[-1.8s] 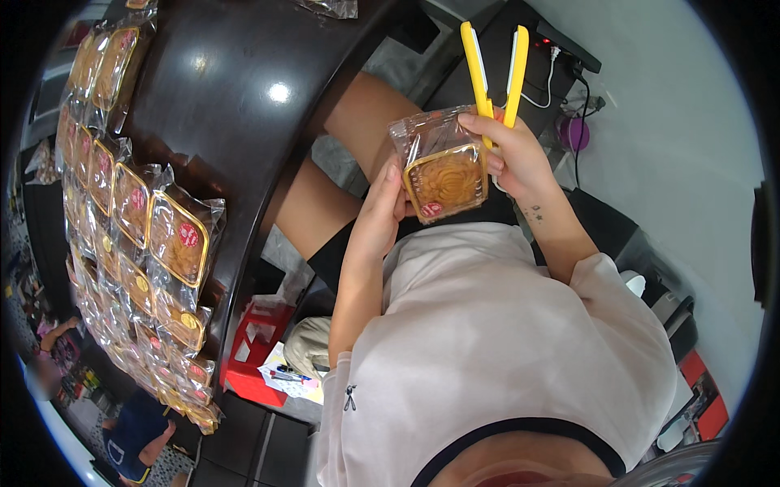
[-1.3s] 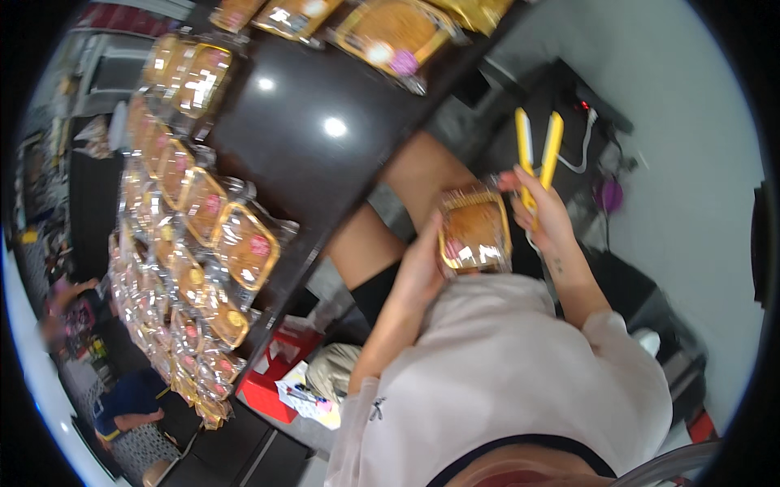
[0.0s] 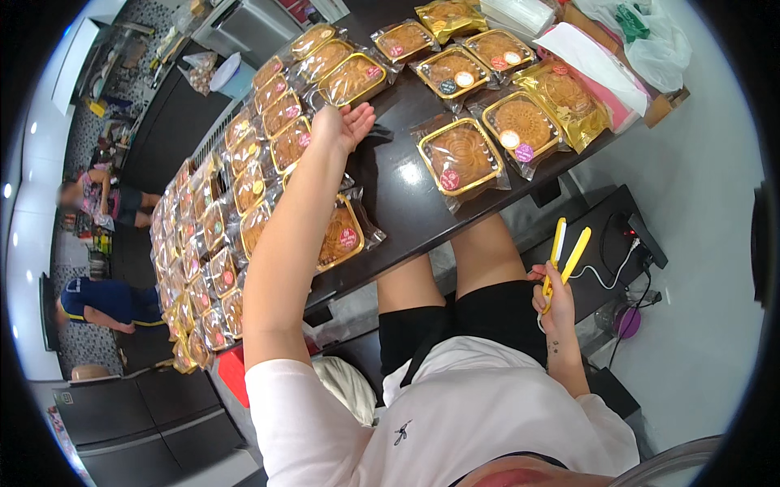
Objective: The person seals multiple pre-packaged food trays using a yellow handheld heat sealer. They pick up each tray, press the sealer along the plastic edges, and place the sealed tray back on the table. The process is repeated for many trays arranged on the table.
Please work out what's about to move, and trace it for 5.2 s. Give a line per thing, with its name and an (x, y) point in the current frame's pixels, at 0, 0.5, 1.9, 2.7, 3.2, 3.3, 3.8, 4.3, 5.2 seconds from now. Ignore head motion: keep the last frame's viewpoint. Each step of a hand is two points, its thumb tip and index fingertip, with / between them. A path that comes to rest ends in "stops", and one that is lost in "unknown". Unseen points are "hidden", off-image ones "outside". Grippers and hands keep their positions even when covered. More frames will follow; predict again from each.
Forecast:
yellow handheld heat sealer: (564, 256) (565, 261) (568, 284) (559, 289) (570, 282) (575, 278) (582, 277) (583, 278) (588, 282)
wrapped mooncake in gold tray: (353, 80) (325, 97) (500, 297) (511, 305) (503, 303) (506, 301) (511, 300) stops
left hand: (335, 101)/(345, 108) (263, 88)/(287, 98) (483, 294)/(487, 278) (515, 296)/(512, 290) (491, 299)/(492, 281) (491, 300)/(485, 272) (487, 298)/(486, 286) stops
right hand: (552, 265)/(538, 271) (553, 270)/(538, 275) (525, 297)/(532, 288) (525, 300)/(527, 290) (534, 295)/(534, 292) (538, 293)/(538, 289) (545, 292)/(544, 286) (546, 291)/(544, 286) (547, 299)/(545, 293)

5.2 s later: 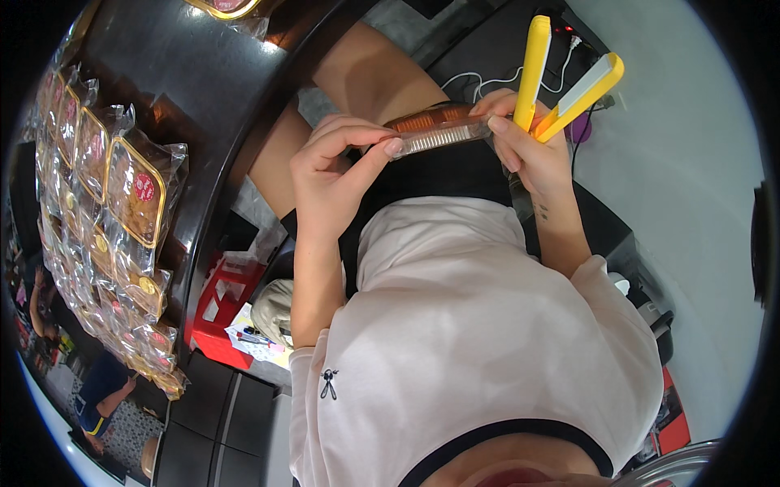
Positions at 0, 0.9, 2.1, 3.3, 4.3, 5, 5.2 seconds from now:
yellow handheld heat sealer: (555, 88) (529, 78) (531, 79) (485, 115) (494, 81) (488, 66) (487, 63)
wrapped mooncake in gold tray: (436, 129) (432, 126) (421, 113) (423, 112) (428, 93) (441, 90) (440, 88)
left hand: (395, 146)/(388, 137) (377, 128)/(385, 132) (360, 107)/(369, 112) (379, 112)/(385, 118) (392, 67)/(398, 73) (419, 44)/(417, 42) (416, 46)/(418, 49)
right hand: (496, 120)/(490, 112) (482, 109)/(477, 104) (473, 103)/(474, 96) (504, 148)/(513, 97) (508, 105)/(513, 87) (501, 85)/(512, 90) (502, 83)/(512, 89)

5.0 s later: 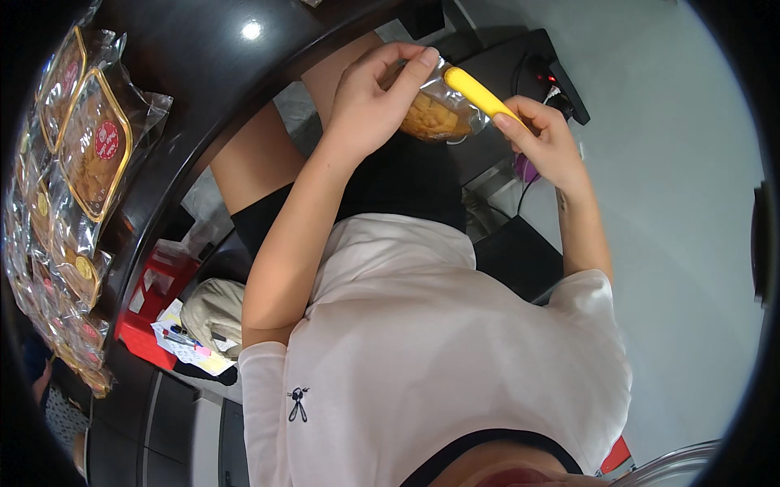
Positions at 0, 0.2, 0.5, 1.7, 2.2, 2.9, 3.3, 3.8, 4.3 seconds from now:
yellow handheld heat sealer: (484, 100) (484, 98) (535, 93) (522, 123) (509, 117) (463, 151) (454, 149) (458, 149) (460, 132)
wrapped mooncake in gold tray: (435, 112) (434, 111) (436, 108) (425, 135) (413, 149) (405, 151) (406, 155) (412, 152) (421, 137)
left hand: (432, 63)/(428, 61) (428, 64)/(426, 67) (426, 67)/(428, 71) (393, 154)/(387, 145) (369, 140)/(362, 143) (370, 137)/(364, 143) (371, 140)/(364, 142) (379, 148)/(373, 140) (397, 138)/(374, 100)
right hand: (493, 120)/(499, 127) (494, 119)/(498, 126) (538, 105)/(516, 106) (463, 153)/(476, 112) (462, 144)/(462, 142) (473, 184)/(493, 140) (466, 167)/(486, 145) (471, 174)/(490, 146) (471, 146)/(485, 144)

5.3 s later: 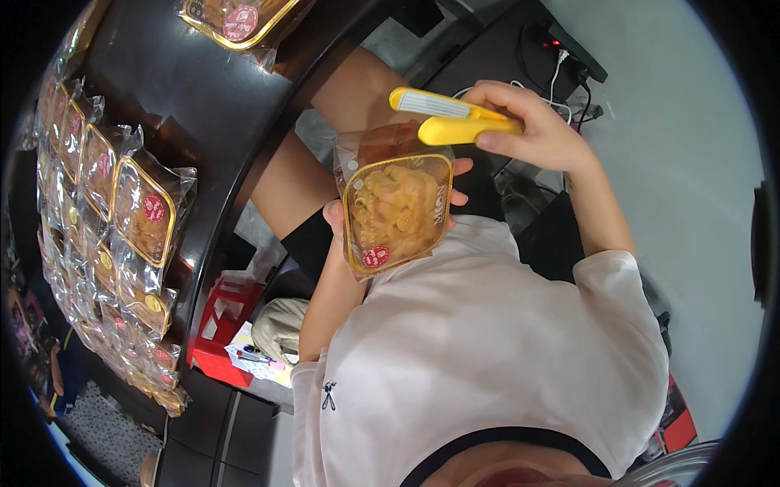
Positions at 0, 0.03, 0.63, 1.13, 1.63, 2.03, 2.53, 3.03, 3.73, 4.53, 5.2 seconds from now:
yellow handheld heat sealer: (456, 118) (456, 121) (450, 123) (470, 112) (453, 124) (464, 101) (459, 153) (429, 215) (485, 129) (461, 141) (491, 104)
wrapped mooncake in gold tray: (396, 209) (396, 210) (414, 185) (406, 186) (408, 188) (393, 150) (374, 217) (371, 235) (374, 175) (402, 169) (387, 179)
left hand: (324, 205)/(436, 140) (320, 204)/(436, 142) (342, 170)/(390, 158) (342, 161)/(386, 149) (342, 161)/(388, 153) (317, 154)/(362, 135) (376, 158)/(398, 170) (386, 167)/(411, 185) (294, 174)/(330, 154) (326, 165)/(353, 156) (301, 183)/(334, 166)
right hand: (479, 143)/(462, 114) (476, 147)/(461, 117) (461, 139)/(468, 134) (490, 129)/(486, 122) (461, 140)/(474, 134) (471, 107)/(470, 119) (482, 185)/(462, 123) (458, 233)/(439, 178) (489, 132)/(481, 138) (459, 135)/(459, 155) (502, 93)/(473, 118)

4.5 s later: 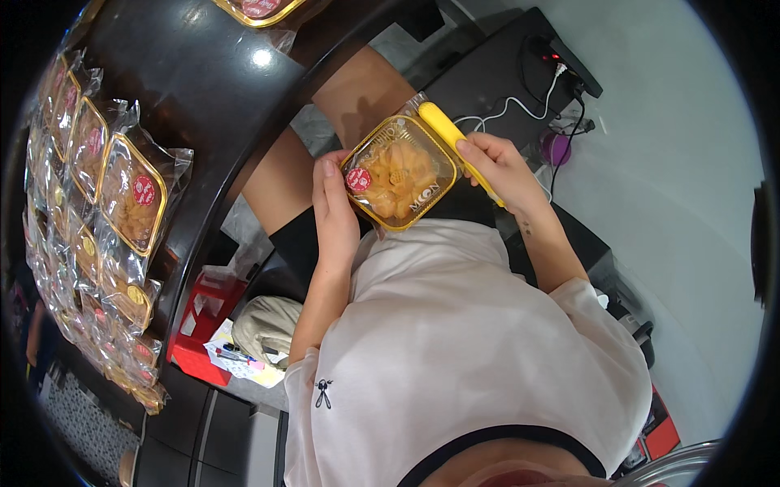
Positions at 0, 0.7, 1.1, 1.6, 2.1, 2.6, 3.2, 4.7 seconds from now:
yellow handheld heat sealer: (459, 149) (490, 114) (387, 141) (384, 133) (385, 130) (407, 141) (436, 136) (499, 111)
wrapped mooncake in gold tray: (399, 173) (385, 182) (72, 73) outside outside stops
left hand: (323, 164)/(350, 157) (297, 180)/(331, 165) unknown
right hand: (457, 143)/(456, 162) (503, 104)/(472, 126) (402, 156)/(402, 163) (399, 146)/(402, 157) (399, 144)/(401, 154) (411, 143)/(405, 153) (457, 132)/(434, 140) (453, 138)/(456, 127)

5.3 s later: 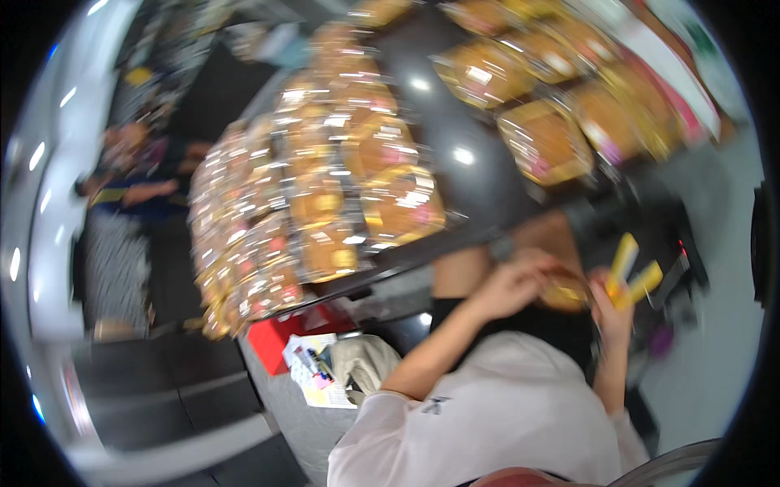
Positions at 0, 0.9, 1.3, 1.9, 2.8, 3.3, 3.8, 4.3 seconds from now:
yellow handheld heat sealer: (629, 278) (626, 277) (638, 282) (623, 278) (621, 289) (644, 316) (630, 284) (630, 283)
wrapped mooncake in gold tray: (563, 290) (567, 291) (581, 296) (560, 294) (562, 283) (565, 293) (562, 301) (563, 299)
left hand: (543, 279)/(553, 266) (552, 296)/(552, 277) (560, 303)/(561, 291) (544, 287)/(548, 274) (541, 279)/(542, 276) (544, 295)/(545, 289) (542, 287)/(544, 281) (542, 287)/(543, 280)
right hand: (594, 285)/(599, 278) (601, 284)/(605, 281) (607, 293)/(612, 285) (596, 288)/(599, 285) (597, 293)/(600, 291) (604, 304)/(609, 303) (598, 297)/(599, 294) (598, 295)/(599, 292)

